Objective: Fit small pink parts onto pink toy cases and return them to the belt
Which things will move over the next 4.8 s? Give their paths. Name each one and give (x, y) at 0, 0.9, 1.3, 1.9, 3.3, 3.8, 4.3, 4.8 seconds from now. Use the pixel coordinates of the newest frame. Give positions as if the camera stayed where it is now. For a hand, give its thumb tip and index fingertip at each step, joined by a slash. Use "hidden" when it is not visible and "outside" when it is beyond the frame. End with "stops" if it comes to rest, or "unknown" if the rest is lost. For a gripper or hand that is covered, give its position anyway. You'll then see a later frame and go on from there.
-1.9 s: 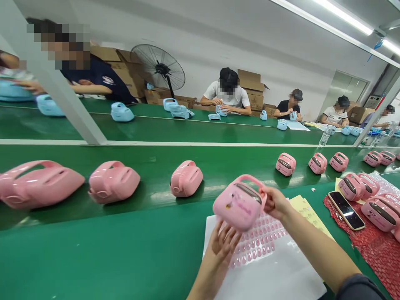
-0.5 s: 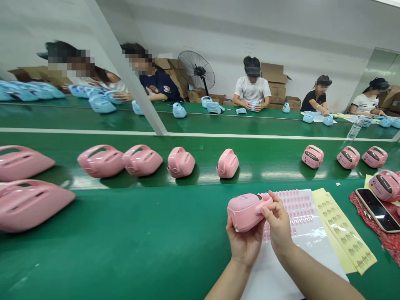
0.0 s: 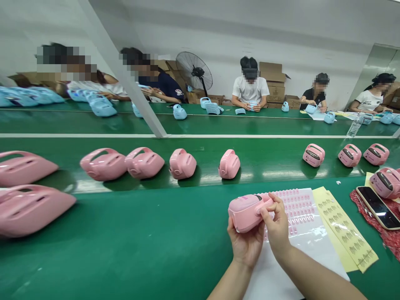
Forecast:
pink toy case with handle: (248, 212) (263, 219) (269, 228) (265, 228) (248, 225) (245, 221) (245, 222) (243, 224)
left hand: (235, 217)/(251, 197) (264, 240)/(255, 201) (266, 251)/(267, 209) (263, 250)/(265, 210) (233, 223)/(241, 202) (233, 219)/(239, 199) (234, 220)/(234, 200) (236, 222)/(233, 202)
right hand: (262, 208)/(262, 214) (292, 189)/(292, 191) (269, 220)/(273, 222) (273, 224)/(267, 221) (322, 198)/(319, 201) (318, 200)/(318, 205) (268, 214)/(272, 217) (250, 221)/(254, 224)

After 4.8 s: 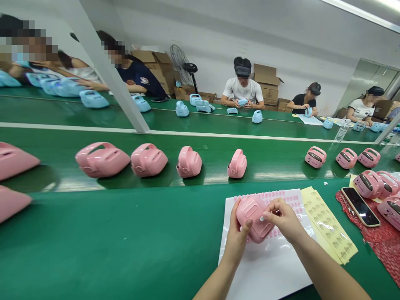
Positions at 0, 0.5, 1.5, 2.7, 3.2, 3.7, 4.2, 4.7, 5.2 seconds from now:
pink toy case with handle: (254, 218) (249, 218) (236, 218) (239, 221) (238, 221) (236, 222) (234, 224) (233, 226) (231, 228)
left hand: (248, 216)/(240, 199) (247, 215)/(236, 200) (225, 206)/(232, 199) (234, 217)/(224, 203) (233, 218)/(223, 203) (231, 220)/(222, 203) (229, 219)/(222, 203) (225, 222)/(219, 204) (222, 220)/(219, 203)
right hand: (262, 215)/(265, 217) (262, 215)/(260, 219) (312, 203)/(311, 206) (252, 218)/(245, 224) (248, 222)/(244, 226) (246, 221)/(246, 224) (245, 221)/(245, 225) (249, 222)/(243, 224) (241, 224)/(241, 231)

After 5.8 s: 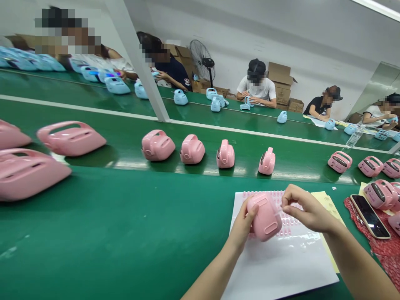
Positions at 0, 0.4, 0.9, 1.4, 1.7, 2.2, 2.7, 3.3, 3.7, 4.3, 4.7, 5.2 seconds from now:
pink toy case with handle: (266, 216) (264, 220) (258, 221) (253, 221) (250, 222) (243, 225) (237, 220) (298, 159) (302, 163) stops
pink toy case with handle: (266, 162) (266, 162) (266, 162) (266, 162) (266, 162) (266, 162) (266, 162) (266, 162) (266, 162) (231, 217) (220, 209) (214, 209)
right hand: (279, 212)/(283, 216) (270, 219)/(273, 220) (267, 220)/(270, 220) (263, 218)/(266, 219) (261, 218)/(265, 218) (255, 225)/(257, 211) (255, 211)/(258, 223) (306, 162)/(304, 162) (276, 157)/(280, 155) (256, 187)/(254, 194) (277, 196)/(273, 194) (226, 209)/(232, 212)

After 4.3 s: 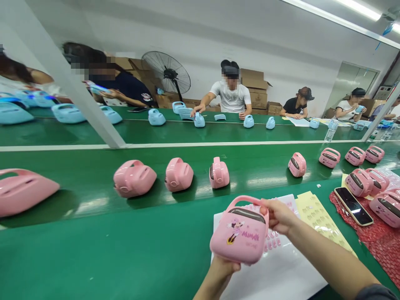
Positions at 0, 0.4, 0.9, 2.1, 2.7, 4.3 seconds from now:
pink toy case with handle: (240, 233) (226, 228) (221, 230) (216, 237) (234, 242) (227, 253)
left hand: (237, 255)/(242, 224) (203, 231)/(217, 213) (196, 236)/(223, 217) (194, 239)/(221, 226) (241, 260)/(232, 222) (225, 256)/(225, 224)
right hand: (259, 197)/(258, 204) (278, 200)/(274, 199) (233, 226)/(240, 228) (270, 202)/(266, 198) (243, 224)/(248, 223) (312, 209)/(311, 212)

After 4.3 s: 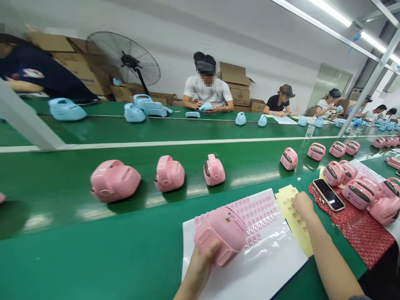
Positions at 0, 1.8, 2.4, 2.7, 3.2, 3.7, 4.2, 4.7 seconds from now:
pink toy case with handle: (221, 235) hidden (200, 249) (196, 251) (194, 252) (187, 250) (174, 250) (190, 242)
right hand: (293, 197)/(293, 200) (248, 219)/(254, 220) (210, 245)/(220, 244) (207, 245)/(217, 245) (204, 245)/(216, 244) (234, 221)/(237, 224) (277, 207)/(277, 207) (222, 222)/(224, 218)

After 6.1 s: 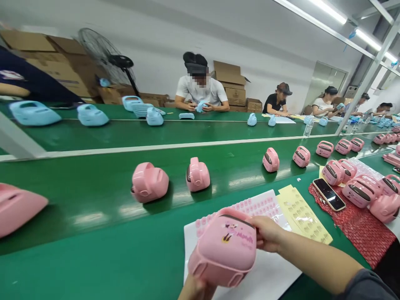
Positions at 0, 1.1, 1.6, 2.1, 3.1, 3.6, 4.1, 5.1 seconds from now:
pink toy case with handle: (224, 248) (217, 243) (213, 245) (208, 249) (193, 251) (175, 258) (159, 257) (143, 276)
left hand: (198, 272)/(212, 230) (191, 245)/(203, 224) (187, 255)/(202, 228) (189, 262)/(187, 232) (170, 261)/(182, 236) (115, 276)/(160, 239) (103, 282)/(148, 241) outside/(141, 250)
right hand: (243, 217)/(245, 226) (286, 204)/(286, 207) (282, 202)/(284, 206) (212, 246)/(220, 246) (237, 228)/(237, 229) (287, 207)/(285, 207) (231, 213)/(226, 215) (143, 272)/(147, 283)

